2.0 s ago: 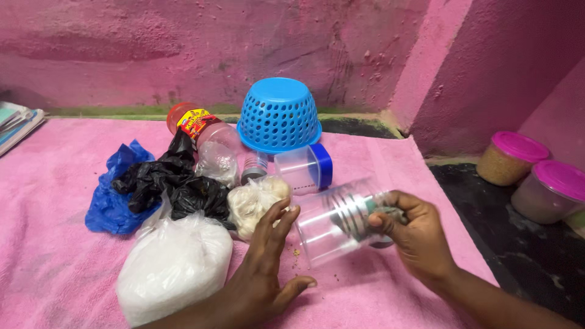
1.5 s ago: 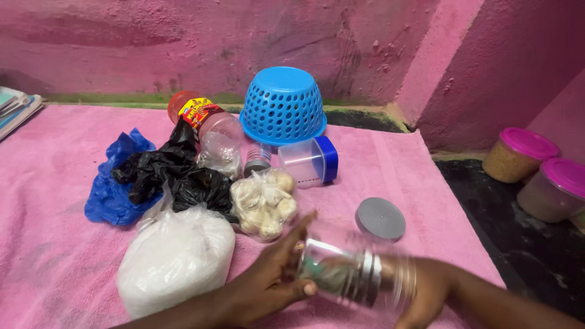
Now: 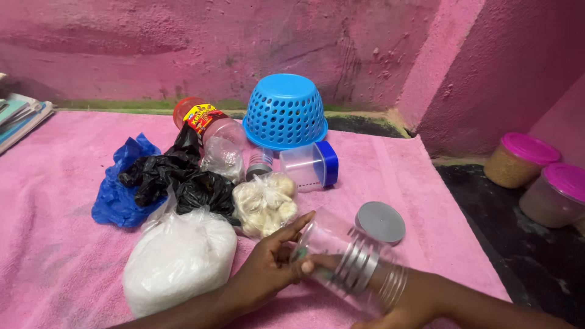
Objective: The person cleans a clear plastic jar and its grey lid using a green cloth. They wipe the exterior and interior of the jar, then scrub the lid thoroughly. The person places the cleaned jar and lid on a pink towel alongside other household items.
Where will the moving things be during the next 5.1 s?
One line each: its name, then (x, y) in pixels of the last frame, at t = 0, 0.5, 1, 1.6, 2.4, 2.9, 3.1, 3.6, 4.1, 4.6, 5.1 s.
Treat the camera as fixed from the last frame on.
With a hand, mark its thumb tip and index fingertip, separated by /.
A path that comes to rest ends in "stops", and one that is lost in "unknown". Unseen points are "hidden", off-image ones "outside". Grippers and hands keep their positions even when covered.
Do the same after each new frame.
clear plastic jar: (349, 262) (347, 267) (347, 261) (342, 282) (323, 227) (340, 248) (338, 254) (312, 216) (312, 214) (318, 226) (320, 235)
green cloth: (334, 270) (332, 273) (334, 272) (321, 283) (393, 199) (359, 223) (354, 225) (348, 219) (367, 230) (370, 241) (374, 238)
left hand: (313, 266)/(314, 215) (316, 291)/(312, 215) (315, 283)/(298, 206) (320, 299)/(317, 220) (310, 269)/(285, 199) (318, 292)/(303, 218) (316, 295)/(316, 237) (301, 252)/(273, 201) (305, 256)/(279, 209) (309, 268)/(282, 213) (304, 266)/(310, 241)
right hand: outside/(317, 254) outside/(325, 260) (361, 325)/(318, 262) outside/(322, 304) (403, 198)/(393, 182) (366, 218)/(343, 209) (358, 210)/(338, 216) (354, 240)/(341, 211) (362, 234)/(364, 225) (373, 233)/(369, 224) (365, 208)/(361, 202)

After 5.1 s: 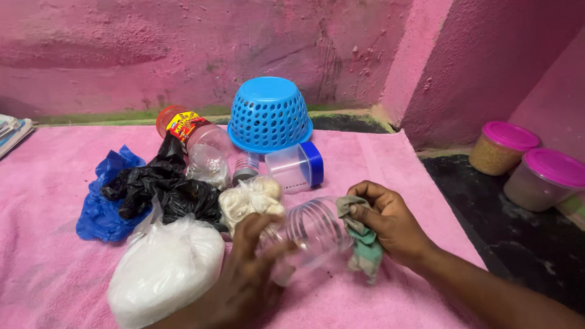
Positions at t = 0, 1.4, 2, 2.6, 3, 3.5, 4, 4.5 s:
clear plastic jar: (306, 237) (309, 225) (299, 223) (297, 216) (301, 225) (298, 215) (306, 230) (315, 239)
green cloth: (361, 236) (376, 188) (350, 228) (383, 182) (362, 209) (370, 217) (360, 213) (365, 214)
left hand: (292, 268)/(294, 243) (287, 248)/(275, 210) (262, 227)/(272, 211) (294, 254)/(266, 201) (281, 241)/(269, 209) (287, 251)/(263, 203) (286, 278)/(309, 242) (300, 285)/(293, 228)
right hand: (351, 206)/(346, 201) (386, 185)/(388, 174) (344, 244)/(332, 226) (380, 183)/(372, 174) (348, 219)/(348, 206) (354, 220)/(358, 202) (350, 203)/(350, 187) (352, 206)/(356, 184)

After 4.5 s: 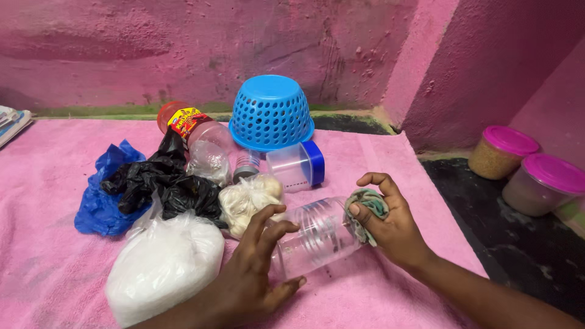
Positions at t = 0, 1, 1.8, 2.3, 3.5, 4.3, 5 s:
clear plastic jar: (315, 238) (309, 220) (315, 241) (307, 228) (320, 244) (309, 232) (302, 220)
green cloth: (366, 214) (374, 217) (368, 213) (370, 222) (370, 212) (362, 227) (367, 206)
left hand: (299, 283)/(293, 226) (271, 234)/(280, 209) (305, 287)/(288, 222) (288, 250)/(276, 209) (309, 292)/(289, 225) (285, 242)/(275, 212) (250, 220)/(280, 221)
right hand: (353, 206)/(357, 184) (360, 217)/(369, 194) (357, 206)/(360, 192) (354, 231)/(367, 219) (353, 213)/(363, 206) (349, 232)/(357, 220) (366, 202)/(373, 191)

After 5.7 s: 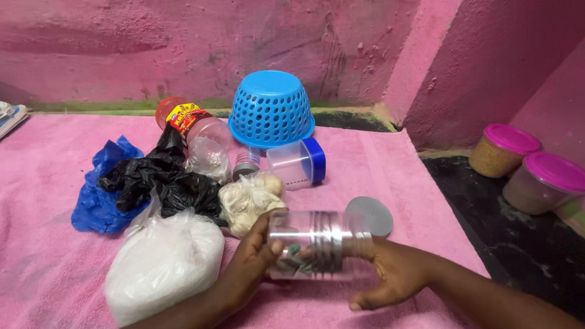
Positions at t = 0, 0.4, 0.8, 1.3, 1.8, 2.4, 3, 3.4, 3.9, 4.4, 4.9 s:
clear plastic jar: (320, 245) (324, 265) (328, 264) (333, 259) (314, 235) (334, 244) (300, 235) (308, 252) (311, 251) (310, 254) (314, 264)
green cloth: (302, 260) (302, 267) (307, 270) (304, 260) (312, 247) (370, 220) (357, 223) (346, 219) (346, 214) (344, 214) (353, 226)
left hand: (279, 240)/(288, 212) (298, 278)/(290, 218) (307, 289)/(295, 211) (308, 271)/(303, 212) (282, 242)/(273, 206) (264, 224)/(279, 202) (283, 242)/(278, 203) (301, 271)/(291, 213) (308, 289)/(287, 209) (311, 288)/(290, 206) (314, 321)/(293, 217)
right hand: (355, 312)/(314, 254) outside/(309, 249) (348, 324)/(297, 263) (351, 328)/(302, 246) (333, 289)/(305, 254) (387, 227)/(379, 222) (350, 239)/(350, 202) (336, 235)/(328, 220) (348, 236)/(331, 219) (347, 238)/(332, 221) (355, 252)/(343, 238)

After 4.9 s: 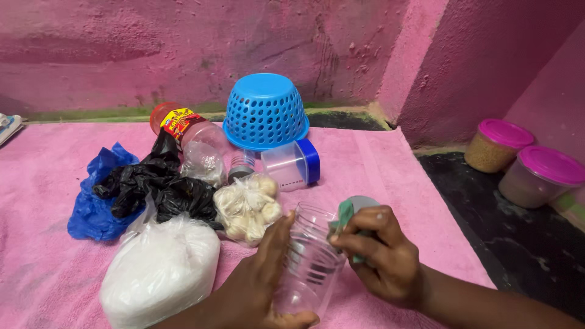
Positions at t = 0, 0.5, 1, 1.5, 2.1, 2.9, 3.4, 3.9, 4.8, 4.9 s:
clear plastic jar: (308, 263) (301, 242) (305, 268) (296, 239) (309, 255) (295, 236) (300, 234) (299, 233) (337, 181) (355, 152)
green cloth: (346, 224) (347, 212) (351, 228) (338, 224) (310, 213) (298, 237) (292, 244) (297, 231) (385, 171) (398, 145)
left hand: (310, 320)/(287, 217) (283, 267)/(274, 200) (298, 293)/(286, 210) (282, 245)/(281, 207) (300, 268)/(288, 212) (287, 252)/(268, 204) (283, 247)/(272, 210) (284, 240)/(280, 215) (269, 233)/(283, 214) (271, 235)/(285, 213)
right hand: (349, 250)/(335, 236) (341, 218)/(337, 212) (340, 239)/(341, 223) (327, 241)/(324, 219) (337, 238)/(314, 216) (326, 293)/(300, 253) (337, 314)/(304, 259) (328, 258)/(306, 242) (361, 192)/(376, 183) (365, 177)/(384, 163)

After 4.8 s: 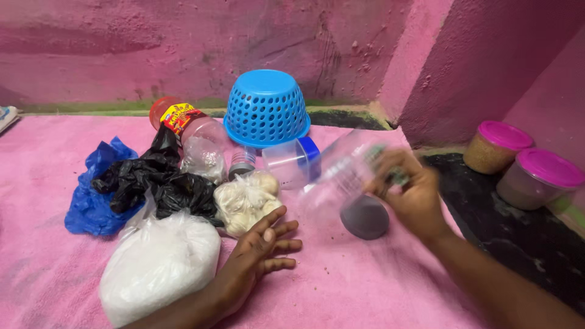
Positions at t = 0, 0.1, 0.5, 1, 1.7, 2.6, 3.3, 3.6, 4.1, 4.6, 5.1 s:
clear plastic jar: (340, 179) (359, 151) (351, 156) (345, 156) stops
grey round lid: (365, 217) (365, 217) (358, 186) (358, 185) (360, 195) (306, 261) (299, 254) (298, 252) (302, 247) (309, 257) (306, 258)
green cloth: (388, 170) (401, 145) (381, 144) (382, 144) (383, 178) (300, 278) (292, 263) (297, 253) (303, 273) (309, 253) (309, 246)
left hand: (270, 230)/(284, 211) (273, 232)/(286, 210) (277, 238)/(291, 213) (279, 241)/(294, 218) (291, 256)/(297, 219) (313, 303)/(295, 213) (311, 290)/(282, 206) (306, 291)/(294, 213) (308, 284)/(295, 207) (313, 299)/(303, 213) (309, 298)/(303, 219)
right hand: (363, 191)/(379, 182) (367, 175)/(387, 162) (365, 171)/(370, 151) (370, 180)/(371, 141) (374, 185)/(380, 182) (322, 303)/(299, 284) (318, 300)/(300, 280) (309, 311)/(286, 256) (318, 285)/(306, 266) (316, 286)/(299, 255) (325, 271)/(312, 235)

